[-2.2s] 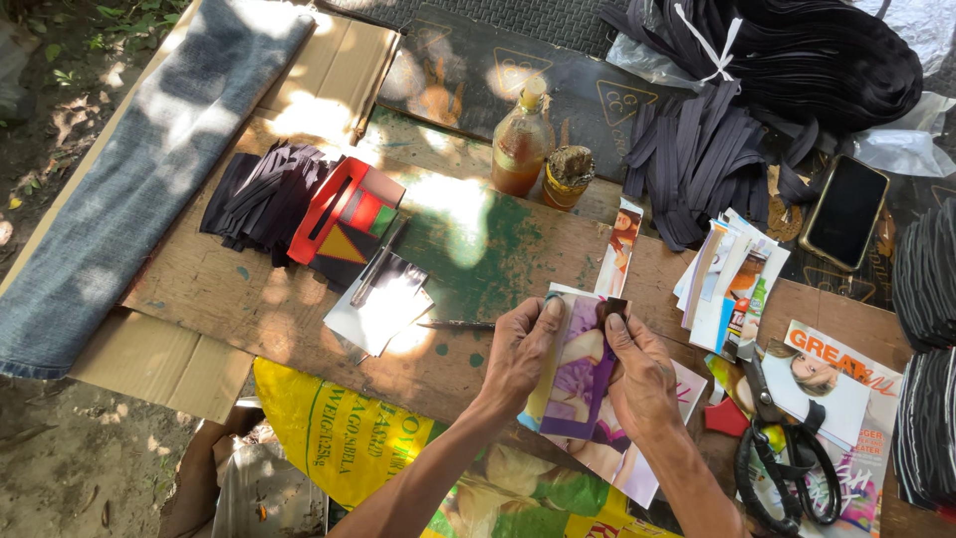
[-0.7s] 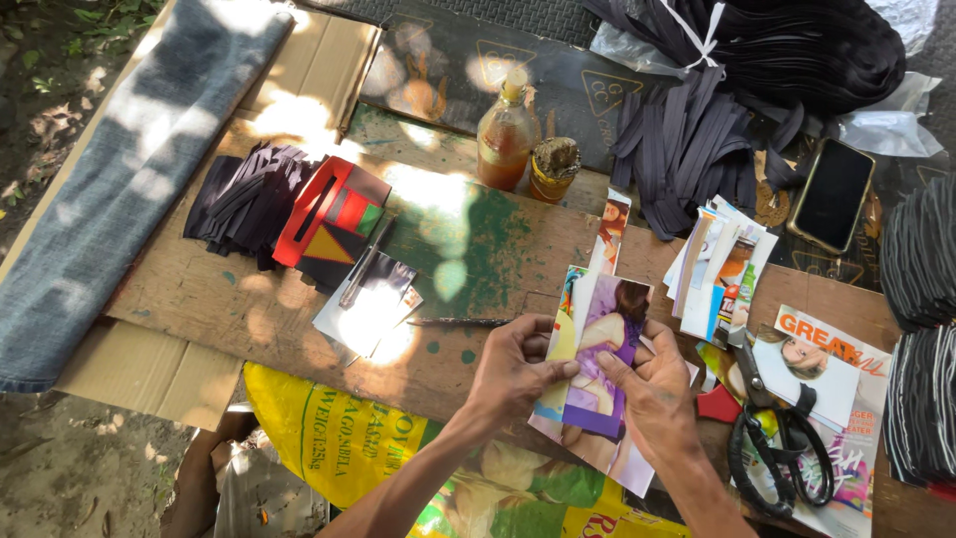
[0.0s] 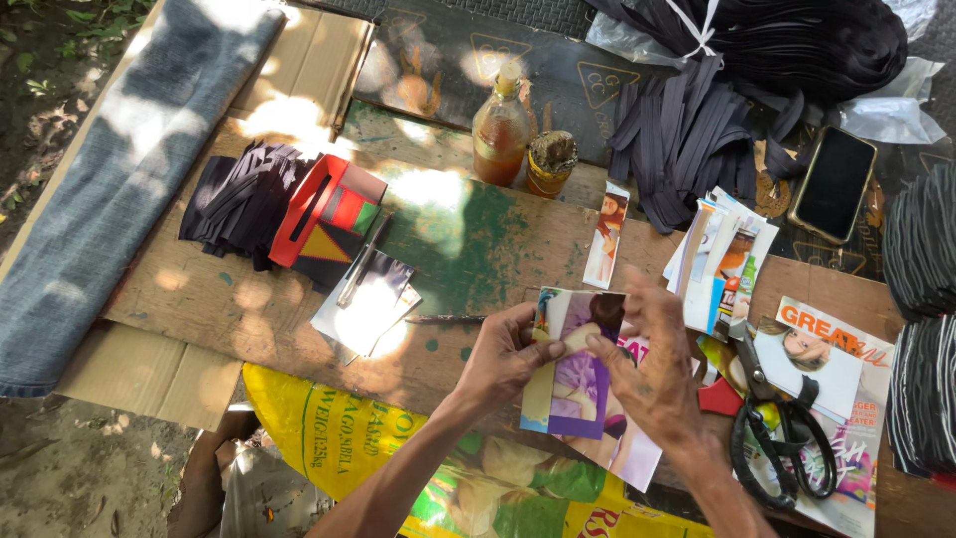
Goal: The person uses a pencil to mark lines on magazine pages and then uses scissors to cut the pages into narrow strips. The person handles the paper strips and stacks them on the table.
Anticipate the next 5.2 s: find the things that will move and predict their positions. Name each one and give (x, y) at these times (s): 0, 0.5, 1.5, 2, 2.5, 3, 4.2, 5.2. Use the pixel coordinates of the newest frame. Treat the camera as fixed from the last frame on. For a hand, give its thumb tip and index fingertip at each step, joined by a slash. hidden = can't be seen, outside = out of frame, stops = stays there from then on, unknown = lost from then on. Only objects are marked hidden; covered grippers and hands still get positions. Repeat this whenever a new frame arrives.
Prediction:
purple and yellow magazine cutout: (574, 363) (570, 361) (568, 362) (565, 359) (566, 360) (568, 361) (639, 336) (727, 273)
white magazine page with grapes picture: hidden hidden hidden hidden hidden hidden (552, 345) (547, 375)
left hand: (565, 349)/(568, 330) (564, 347)/(569, 327) (566, 347)/(567, 333) (566, 347)/(569, 330) (566, 347)/(569, 330) (565, 348)/(571, 322) (563, 338)/(556, 301) (548, 347)/(546, 323)
right hand: (590, 341)/(628, 277) (600, 332)/(594, 294) (597, 327)/(596, 302) (597, 327)/(596, 290) (599, 327)/(590, 297) (598, 324)/(603, 299) (661, 317)/(676, 297) (740, 257)/(774, 237)

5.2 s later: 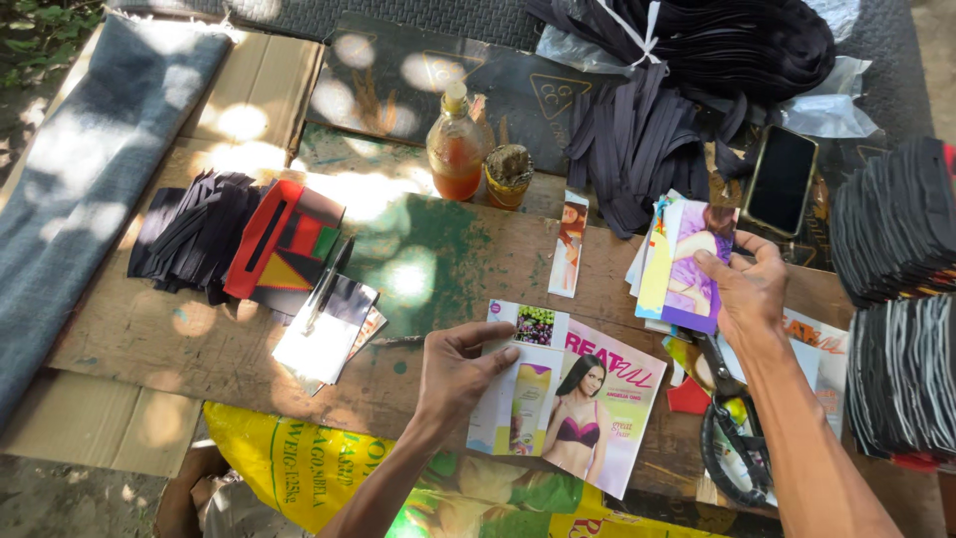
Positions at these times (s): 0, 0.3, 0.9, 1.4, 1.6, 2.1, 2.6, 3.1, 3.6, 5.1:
white magazine page with grapes picture: (517, 380) (474, 352) (450, 347) (514, 362) (499, 366) (489, 362) stops
pink GREATfull magazine cover: (596, 407) (596, 407) (596, 407) (603, 408) (581, 387) (566, 377) (563, 377) (563, 377) (562, 378) (571, 383)
black pencil with gold end: (406, 339) (406, 339) (406, 339) (406, 339) (406, 339) (406, 339) (406, 339) (406, 339) (406, 339) (440, 289)
left hand: (517, 352)/(514, 327) (475, 329)/(473, 306) (448, 320)/(448, 294) (511, 345)/(511, 313) (506, 349)/(510, 316) (498, 349)/(503, 305) (498, 349)/(501, 300) (504, 355)/(502, 296) (506, 355)/(500, 294) (477, 297)/(467, 291)
right hand: (699, 249)/(730, 227) (658, 351)/(690, 311) (594, 431)/(633, 334) (641, 359)/(632, 336) (607, 348)/(607, 330) (590, 334)/(587, 311) (583, 335)/(583, 311) (584, 337)/(585, 312) (583, 337)/(584, 313) (510, 426)/(519, 311)

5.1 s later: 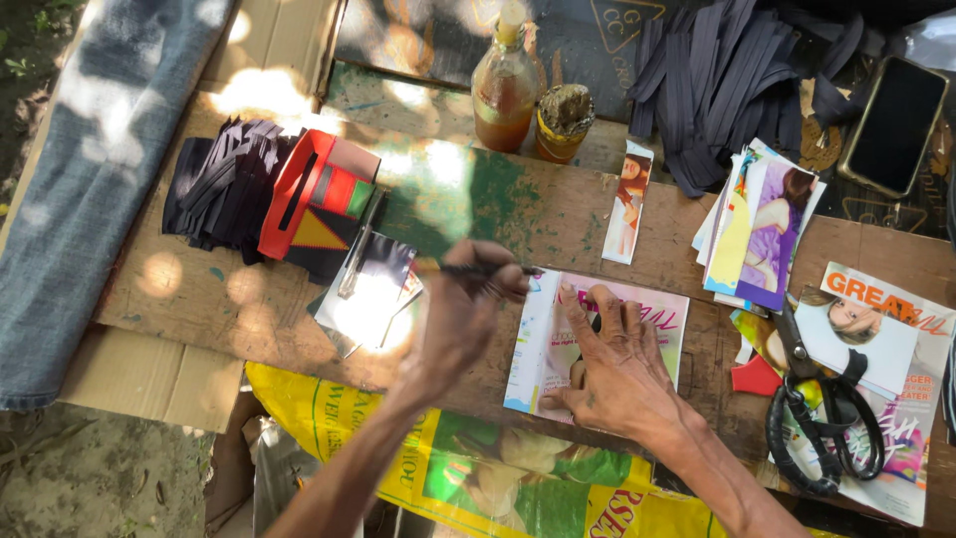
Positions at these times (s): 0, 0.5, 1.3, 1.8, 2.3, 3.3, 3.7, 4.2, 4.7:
pink GREATfull magazine cover: (614, 353) (614, 353) (614, 353) (614, 353) (606, 364) (642, 366) stops
black pencil with gold end: (475, 271) (535, 298) (547, 287) (520, 419) (542, 318) (545, 310) (548, 309) (552, 309) (561, 317)
left hand: (515, 270)/(504, 262) (553, 291)/(551, 280) (560, 289)/(559, 279) (522, 457)/(516, 453) (534, 353)/(538, 294) (536, 349)/(539, 289) (537, 349)/(541, 289) (566, 363)/(544, 294) (569, 369)/(545, 290)
right hand: (549, 405)/(562, 282) (550, 401)/(570, 282) (549, 411)/(568, 289) (555, 410)/(570, 290) (613, 384)/(636, 276) (664, 308)/(657, 294) stops

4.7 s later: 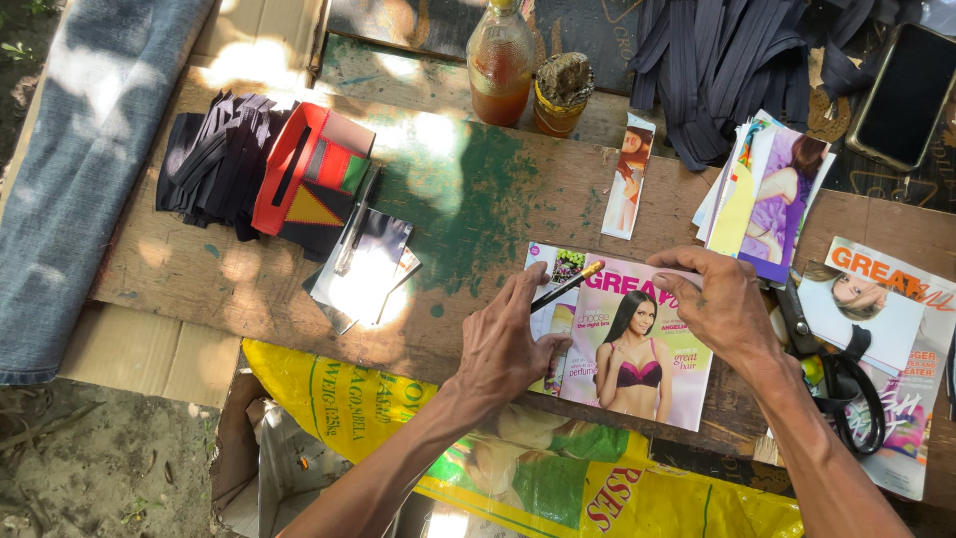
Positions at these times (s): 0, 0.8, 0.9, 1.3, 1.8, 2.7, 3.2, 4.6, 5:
black pencil with gold end: (559, 293) (560, 298) (558, 300) (555, 297) (556, 293) (525, 265) (579, 260) (453, 347) (249, 394)
left hand: (566, 345)/(541, 265) (567, 345)/(541, 265) (566, 345)/(540, 265) (566, 345)/(540, 264) (567, 346)/(542, 266) (534, 281)/(522, 260) (573, 268)/(572, 256) (474, 364)/(461, 364) (451, 324)/(439, 306)
right hand: (660, 279)/(654, 266) (593, 342)/(616, 267) (589, 345)/(610, 263) (662, 359)/(701, 310) (667, 376)/(699, 333) (578, 385)/(594, 265) (578, 383)/(596, 260) (586, 379)/(599, 266) (581, 398)/(585, 324)

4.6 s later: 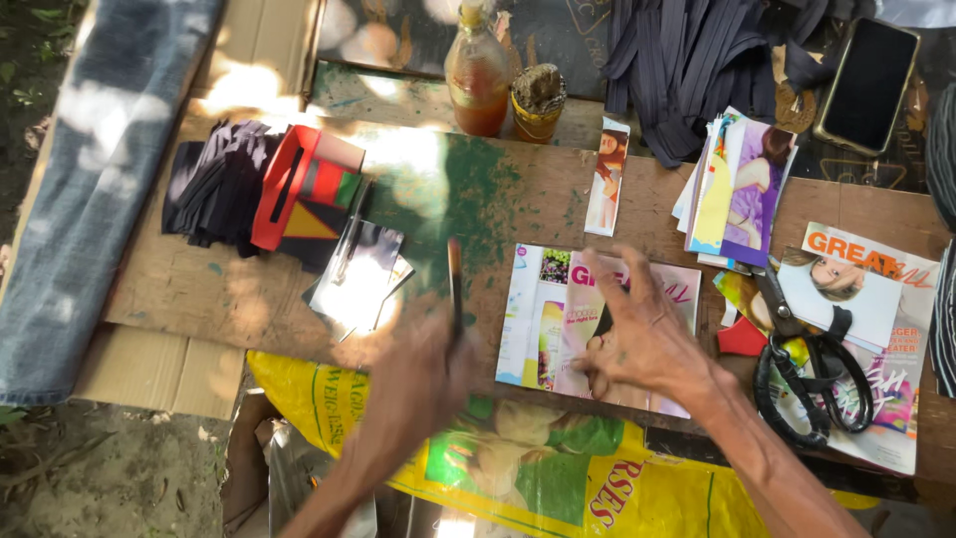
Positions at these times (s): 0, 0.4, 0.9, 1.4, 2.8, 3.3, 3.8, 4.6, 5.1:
white magazine page with grapes picture: (538, 317) (538, 317) (538, 317) (512, 304) (458, 269) (519, 317) (518, 314) (520, 301) (535, 293)
pink GREATfull magazine cover: (627, 333) (610, 315) (620, 344) stops
black pencil with gold end: (456, 299) (259, 340) (259, 340) (424, 307) (409, 236) stops
large black-handled scissors: (798, 347) (798, 347) (798, 347) (798, 347) (798, 347) (775, 342) (780, 359) (846, 428) (696, 402)
left hand: (469, 345)/(457, 347) (446, 307)/(433, 290) (494, 314)/(472, 303) (514, 315)/(511, 278) (453, 275)/(447, 240) (517, 324)/(519, 283) (516, 323)/(516, 280) (515, 316)/(510, 269) (532, 310)/(528, 259)
right hand: (579, 359)/(587, 247) (575, 377)/(576, 302) (550, 366)/(539, 317) (543, 381)/(535, 333) (794, 414)/(808, 387) (782, 401)/(831, 355) (789, 430)/(849, 386) (849, 481)/(820, 434) (643, 458)/(636, 421)

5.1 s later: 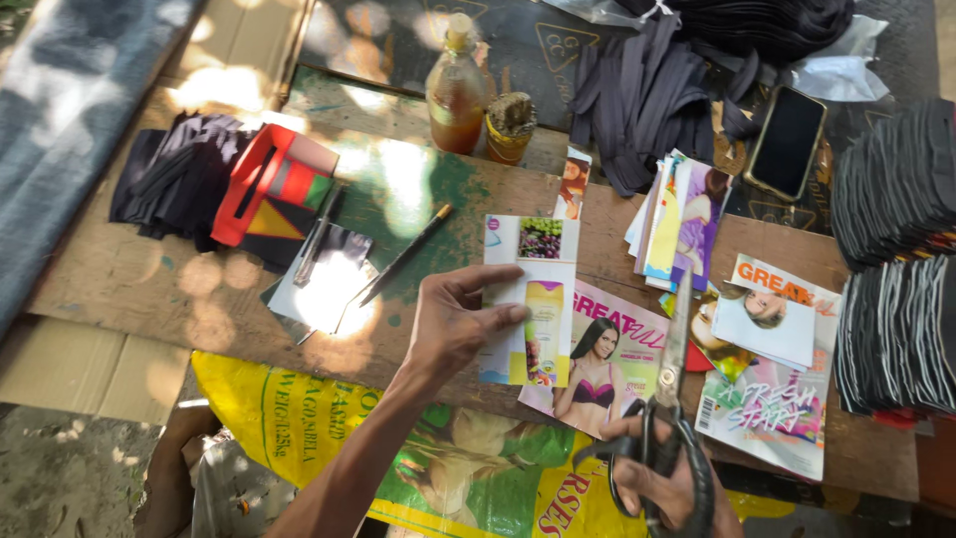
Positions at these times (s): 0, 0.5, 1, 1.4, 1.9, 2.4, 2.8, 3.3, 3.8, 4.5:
white magazine page with grapes picture: (527, 300) (548, 309) (552, 398) (552, 441) (582, 431) (523, 322) (643, 322) (595, 301) (538, 296) (556, 318)
large black-handled scissors: (666, 411) (647, 382) (675, 351) (685, 345) (700, 336) (661, 387) (617, 376) (632, 403) (635, 425) (629, 373)
left hand: (526, 314)/(522, 269) (541, 322)/(540, 279) (579, 380)/(569, 388) (578, 417)/(568, 422) (589, 439)/(584, 439) (528, 320)/(524, 293) (629, 307)/(605, 333) (599, 319)/(598, 286) (536, 317)/(533, 267) (558, 349)/(557, 278)
right hand: (622, 465)/(612, 434) (643, 438)/(593, 405) (631, 395)/(613, 395) (658, 384)/(617, 353) (636, 368)/(633, 336) (647, 411)/(609, 418) (630, 426)/(560, 405) (627, 453)/(607, 434) (603, 446)/(595, 437) (589, 395)/(583, 400)

